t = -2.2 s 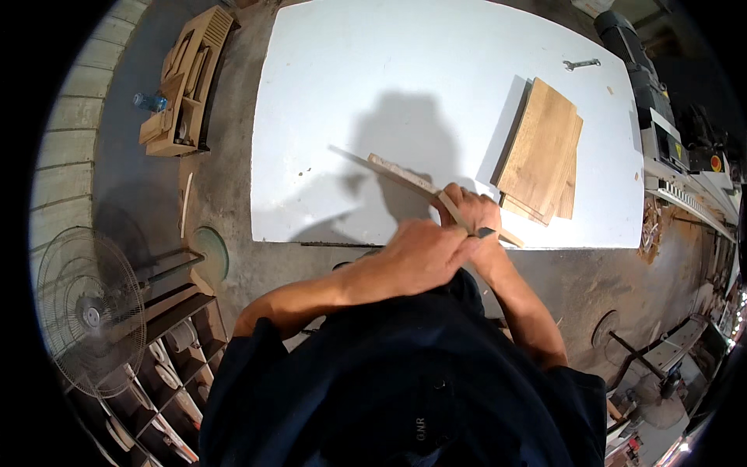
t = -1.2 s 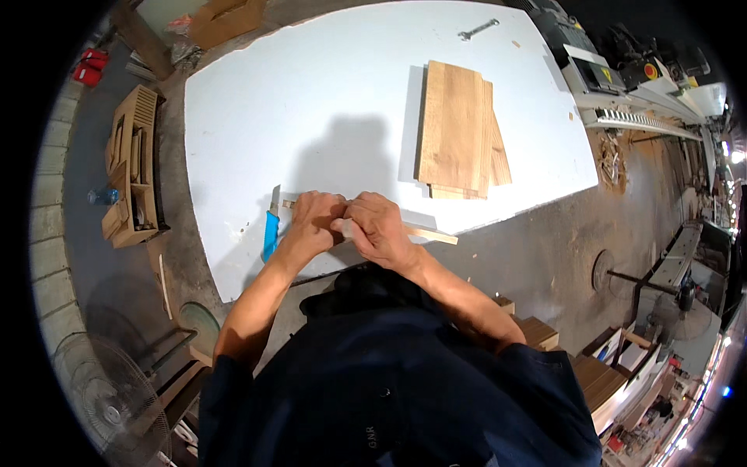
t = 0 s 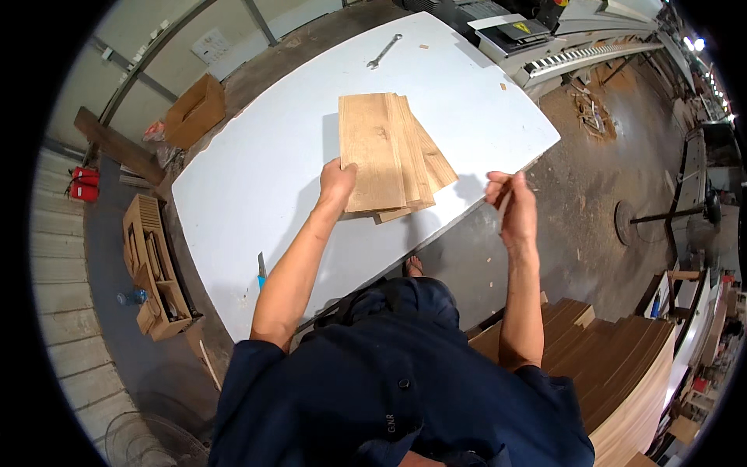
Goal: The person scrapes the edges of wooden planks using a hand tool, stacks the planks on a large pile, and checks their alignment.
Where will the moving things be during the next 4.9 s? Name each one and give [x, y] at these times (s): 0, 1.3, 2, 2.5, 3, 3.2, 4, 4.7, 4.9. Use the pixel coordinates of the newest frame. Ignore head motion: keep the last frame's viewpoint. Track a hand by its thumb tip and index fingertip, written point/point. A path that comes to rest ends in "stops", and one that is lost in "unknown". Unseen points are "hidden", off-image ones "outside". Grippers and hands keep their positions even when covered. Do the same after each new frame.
single wooden plank: [371, 152] [376, 158] [391, 178] hidden hidden hidden hidden hidden hidden
stack of light oak planks: [414, 161] [390, 158] [384, 180] [400, 183] [389, 191] [389, 191] [292, 347] [218, 380] [192, 360]
left hand: [355, 163]/[352, 160] [366, 180]/[354, 185] [366, 200]/[356, 185] [367, 232]/[350, 192] [370, 239]/[322, 221] [364, 242]/[323, 225] [259, 383]/[256, 366] [215, 411]/[222, 403] [183, 389]/[196, 386]
right hand: [523, 173]/[493, 176] [421, 168]/[438, 162] [385, 228]/[381, 224] [479, 148]/[458, 137] [468, 142]/[441, 138] [462, 142]/[441, 133] [329, 286]/[336, 288] [220, 341]/[222, 332] [198, 323]/[200, 319]

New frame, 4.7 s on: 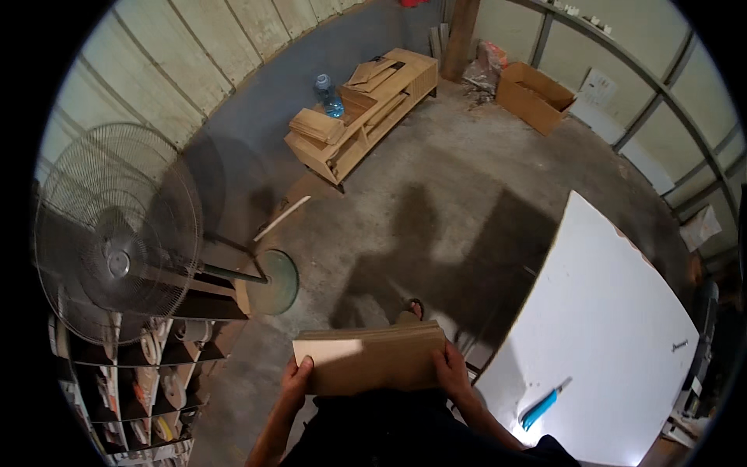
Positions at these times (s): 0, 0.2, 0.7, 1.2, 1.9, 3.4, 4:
stack of light oak planks: [370, 358] [375, 310] [458, 201] [525, 159] [611, 147] [681, 204] [683, 199]
left hand: [309, 360]/[315, 350] [303, 295]/[314, 300] [404, 174]/[408, 190] [511, 120]/[499, 132] [595, 121]/[591, 127] [688, 192]/[682, 195] [691, 190]/[685, 198]
right hand: [437, 349]/[438, 334] [442, 305]/[438, 295] [511, 209]/[511, 212] [558, 192]/[554, 201] [635, 173]/[630, 182] [680, 219]/[674, 216] [679, 209]/[676, 208]

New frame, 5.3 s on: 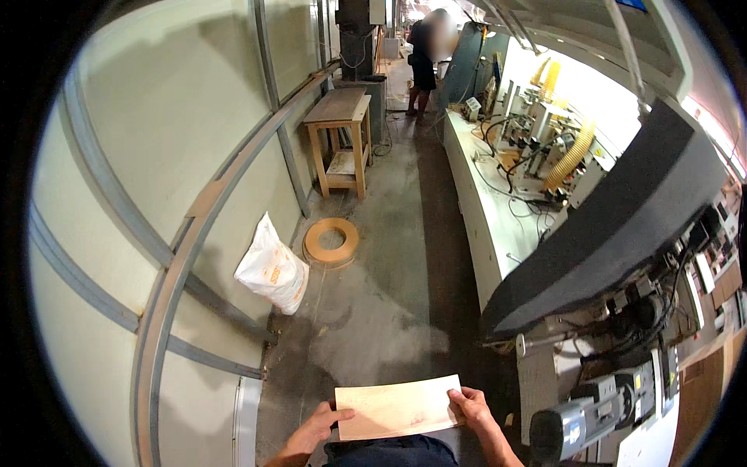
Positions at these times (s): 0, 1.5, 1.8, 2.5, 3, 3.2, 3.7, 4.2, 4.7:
stack of light oak planks: [398, 407] [376, 133] [365, 116] [351, 108] [350, 110] [350, 112] [353, 107] [353, 107] hidden
left hand: [355, 409]/[354, 402] [354, 151]/[353, 156] [344, 132]/[343, 135] [334, 128]/[333, 131] [335, 132]/[332, 137] [334, 132]/[329, 139] [354, 189]/[357, 191] [390, 229]/[393, 229] [438, 246]/[438, 240]
right hand: [452, 391]/[450, 395] [402, 137]/[403, 144] [387, 122]/[388, 129] [357, 111]/[361, 116] [355, 113]/[358, 116] [355, 113]/[359, 117] [397, 143]/[398, 144] [360, 161]/[363, 164] [332, 207]/[335, 208]

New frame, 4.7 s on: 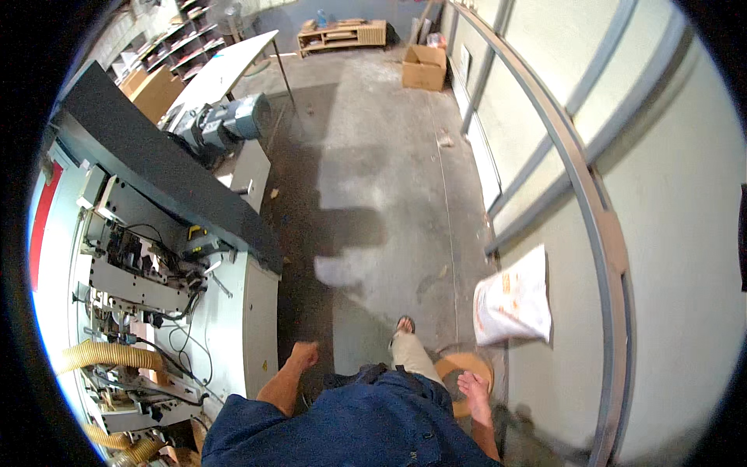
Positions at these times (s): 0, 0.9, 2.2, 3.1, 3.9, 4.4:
black smartphone: hidden hidden [337, 81] [354, 21] [352, 10] [346, 8]
left hand: [317, 348]/[316, 354] [355, 201]/[359, 207] [334, 83]/[334, 82] [345, 21]/[348, 23] [345, 12]/[348, 13] [336, 5]/[347, 9]
right hand: [468, 373]/[464, 375] [437, 181]/[438, 187] [398, 72]/[400, 77] [367, 18]/[365, 21] [361, 5]/[359, 8] [354, 6]/[352, 8]

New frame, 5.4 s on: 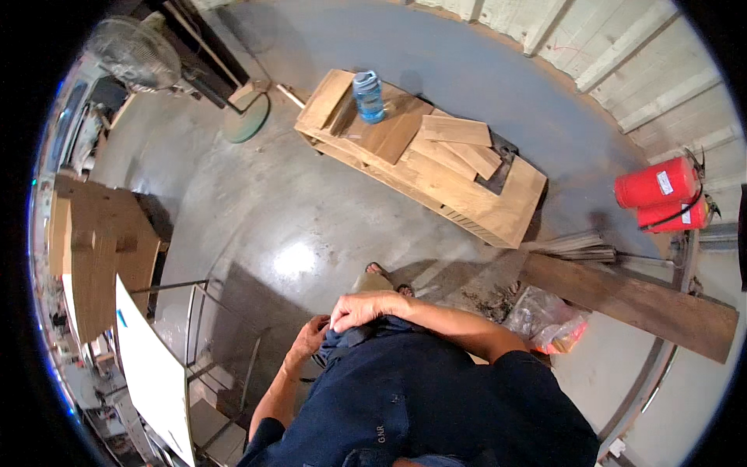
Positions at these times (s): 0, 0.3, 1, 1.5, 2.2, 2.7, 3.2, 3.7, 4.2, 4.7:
bundle of planks, one white-edged: [329, 100] [329, 100] [329, 100] [332, 100] [326, 97] [261, 129] [206, 203] [158, 273] [139, 271] [136, 288]
left hand: [332, 326]/[332, 316] [328, 305]/[334, 300] [315, 197]/[312, 205] [322, 114]/[317, 120] [321, 111]/[317, 117] [281, 156]/[287, 157] [216, 216]/[221, 208] [178, 276]/[179, 272] [153, 287]/[159, 284] [147, 313]/[144, 302]
right hand: [338, 332]/[334, 331] [399, 237]/[396, 240] [383, 156]/[384, 165] [335, 120]/[345, 122] [335, 117]/[336, 122] [284, 145]/[294, 132] [248, 199]/[236, 178] [179, 255]/[163, 246] [140, 248]/[148, 247] [131, 233]/[137, 247]

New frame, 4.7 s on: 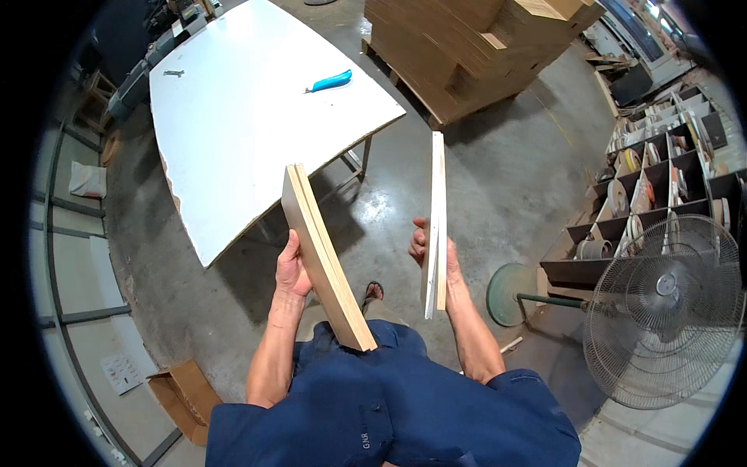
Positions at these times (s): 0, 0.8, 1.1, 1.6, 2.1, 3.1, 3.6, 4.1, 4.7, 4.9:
blue utility knife: [330, 82] [330, 82] [330, 82] [330, 82] [330, 82] [330, 82] [330, 82] [326, 97] [200, 149] [187, 208]
bundle of planks, one white-edged: [327, 257] [283, 220] [261, 213] [256, 178] [239, 165] [254, 139] [251, 143] [253, 146] [240, 123] [242, 138]
left hand: [290, 233]/[312, 226] [269, 193]/[295, 191] [249, 195]/[270, 193] [229, 164]/[251, 162] [235, 148]/[237, 152] [241, 173]/[245, 139] [243, 175]/[241, 147] [230, 188]/[221, 150] [202, 150]/[209, 147] [176, 200]/[187, 194]
right hand: [445, 219]/[416, 221] [315, 201]/[310, 193] [289, 196]/[295, 183] [271, 170]/[273, 172] [258, 161]/[257, 157] outside/[157, 33] [271, 111]/[277, 94] [330, 103]/[330, 101] [219, 171]/[204, 144] [250, 166]/[235, 122]

